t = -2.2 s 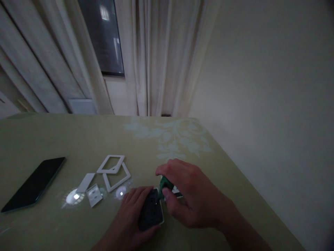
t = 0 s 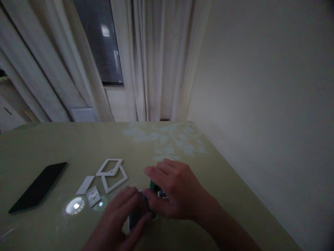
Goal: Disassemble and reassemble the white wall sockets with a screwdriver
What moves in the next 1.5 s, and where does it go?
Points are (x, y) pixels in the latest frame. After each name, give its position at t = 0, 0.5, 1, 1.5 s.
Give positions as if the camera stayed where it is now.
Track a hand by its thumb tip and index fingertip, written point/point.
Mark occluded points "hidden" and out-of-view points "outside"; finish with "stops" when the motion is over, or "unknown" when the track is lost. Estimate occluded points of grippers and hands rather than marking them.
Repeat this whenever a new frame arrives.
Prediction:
green-handled screwdriver: (154, 187) (157, 180) (155, 181) (148, 184)
right hand: (148, 187)/(147, 179) (153, 181)/(147, 169) (159, 170)/(157, 176) (151, 175)/(150, 181)

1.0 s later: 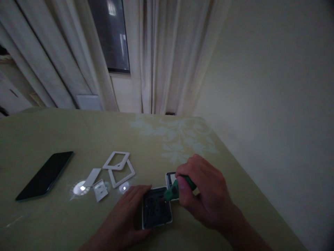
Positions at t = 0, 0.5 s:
green-handled screwdriver: (174, 190) (165, 192)
right hand: (179, 177)/(176, 184) (169, 182)/(167, 188)

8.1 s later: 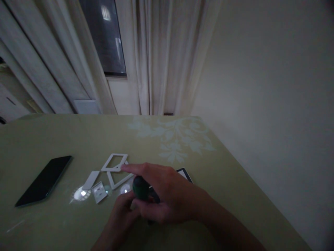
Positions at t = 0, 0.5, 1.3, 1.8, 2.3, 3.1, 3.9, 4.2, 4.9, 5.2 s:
green-handled screwdriver: (140, 188) (139, 192) (155, 171) (159, 164) (159, 174) (160, 174) (159, 177) (159, 176) (167, 171) (170, 168)
dark square socket mechanism: hidden hidden (156, 207) (150, 200) (153, 203) (154, 207) (152, 211) (150, 208) (148, 201) (149, 203)
white socket mounting box: hidden hidden (163, 215) (160, 209) (160, 210) (163, 215) (163, 215) (163, 215) (163, 216) (166, 208)
left hand: (152, 199)/(145, 208) (152, 202)/(150, 204) (154, 218)/(154, 187) (146, 215)/(147, 184) (151, 197)/(155, 186) (161, 188)/(158, 192) (160, 192)/(157, 193) unknown
right hand: (134, 207)/(118, 170) (134, 209)/(118, 172) (149, 186)/(138, 152) (155, 175)/(143, 148) (148, 190)/(142, 174) (148, 185)/(141, 161) (145, 190)/(140, 166) (145, 189)/(139, 164) (151, 177)/(146, 161) (153, 171)/(149, 158)

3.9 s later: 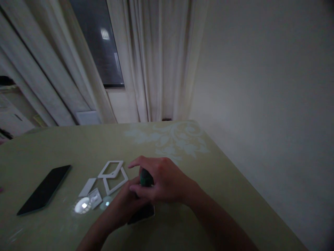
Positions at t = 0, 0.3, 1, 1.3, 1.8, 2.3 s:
green-handled screwdriver: (146, 178) (146, 177) (152, 172) (155, 169) (155, 169) (159, 163)
dark square socket mechanism: (142, 213) (142, 210) (141, 205) (143, 207) (142, 209) (139, 197)
white socket mounting box: (149, 216) (149, 216) (149, 214) (150, 206) (135, 194) (135, 194)
right hand: (133, 190)/(128, 168) (132, 190)/(127, 167) (137, 178)/(133, 164) (139, 172)/(136, 160) (139, 171)/(138, 161) (147, 160)/(145, 151)

